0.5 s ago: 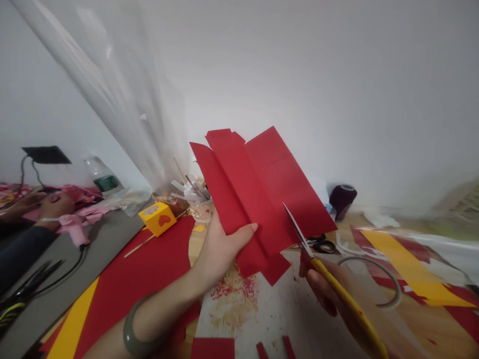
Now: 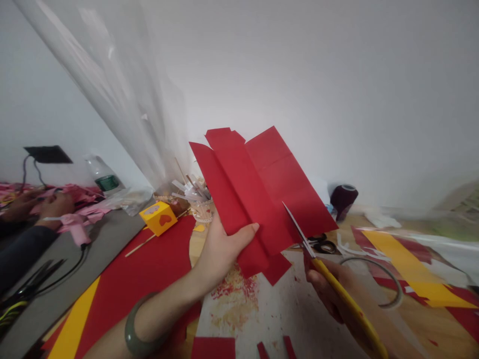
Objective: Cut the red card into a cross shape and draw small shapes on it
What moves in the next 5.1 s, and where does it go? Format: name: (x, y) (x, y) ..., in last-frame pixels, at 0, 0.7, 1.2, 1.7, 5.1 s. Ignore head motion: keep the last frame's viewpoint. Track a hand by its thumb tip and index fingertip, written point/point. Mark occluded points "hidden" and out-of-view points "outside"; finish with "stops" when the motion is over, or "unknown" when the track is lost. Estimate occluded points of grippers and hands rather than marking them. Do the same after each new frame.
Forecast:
large creased red card: (256, 197) (255, 197) (262, 197) (265, 209) (273, 216)
left hand: (259, 217)/(241, 202) (258, 217)/(241, 204) (267, 228)/(248, 214) (264, 224)/(250, 212) (277, 241)/(256, 226)

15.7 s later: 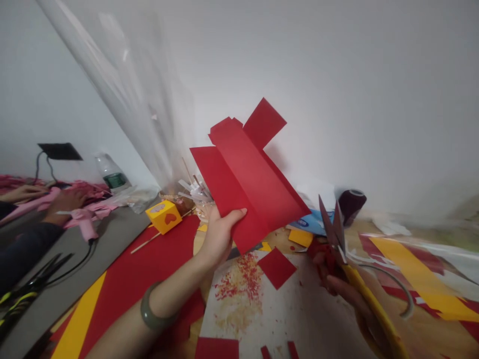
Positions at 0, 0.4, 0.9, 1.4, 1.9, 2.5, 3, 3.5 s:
large creased red card: (249, 179) (234, 169) (251, 180) (262, 185) stops
scissors with yellow and red handles: (344, 267) (315, 281) (308, 289) (308, 287) (309, 287) stops
rectangular red card offcut: (341, 261) (325, 261) stops
left hand: (249, 206)/(239, 191) (237, 197)/(229, 187) (249, 204)/(242, 194) (261, 210)/(251, 197) (264, 212)/(250, 198) (264, 211)/(251, 201) (265, 210)/(251, 197) (267, 211)/(248, 193)
right hand: (318, 271)/(316, 268) (296, 294)/(304, 299) (308, 298)/(303, 317) (303, 292)/(296, 314) (304, 295)/(297, 317) (304, 292)/(297, 313) (304, 293)/(310, 319) (302, 292)/(310, 317)

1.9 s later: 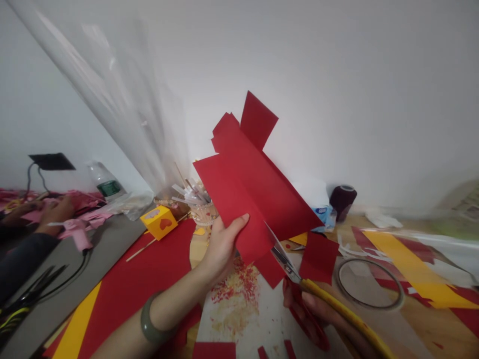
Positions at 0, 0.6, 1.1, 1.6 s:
right hand: (296, 292)/(292, 315) (296, 289)/(291, 311) (295, 290)/(304, 315) (292, 289)/(303, 314)

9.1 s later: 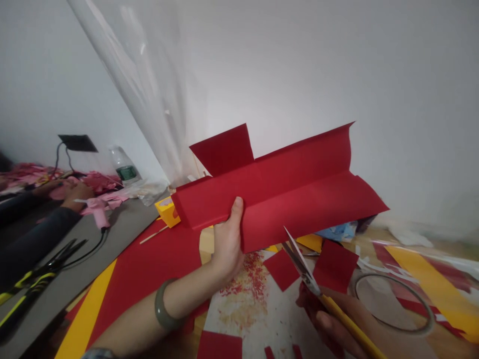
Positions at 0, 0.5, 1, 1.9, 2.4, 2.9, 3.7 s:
large creased red card: (275, 189) (279, 201) (278, 200) (277, 198) (285, 201) (285, 200) (298, 204)
left hand: (239, 192)/(233, 193) (248, 201)/(246, 208) (248, 202)/(248, 208) (243, 201)/(246, 207) (248, 203)/(247, 207) (245, 205)/(242, 207) (249, 210)/(245, 206)

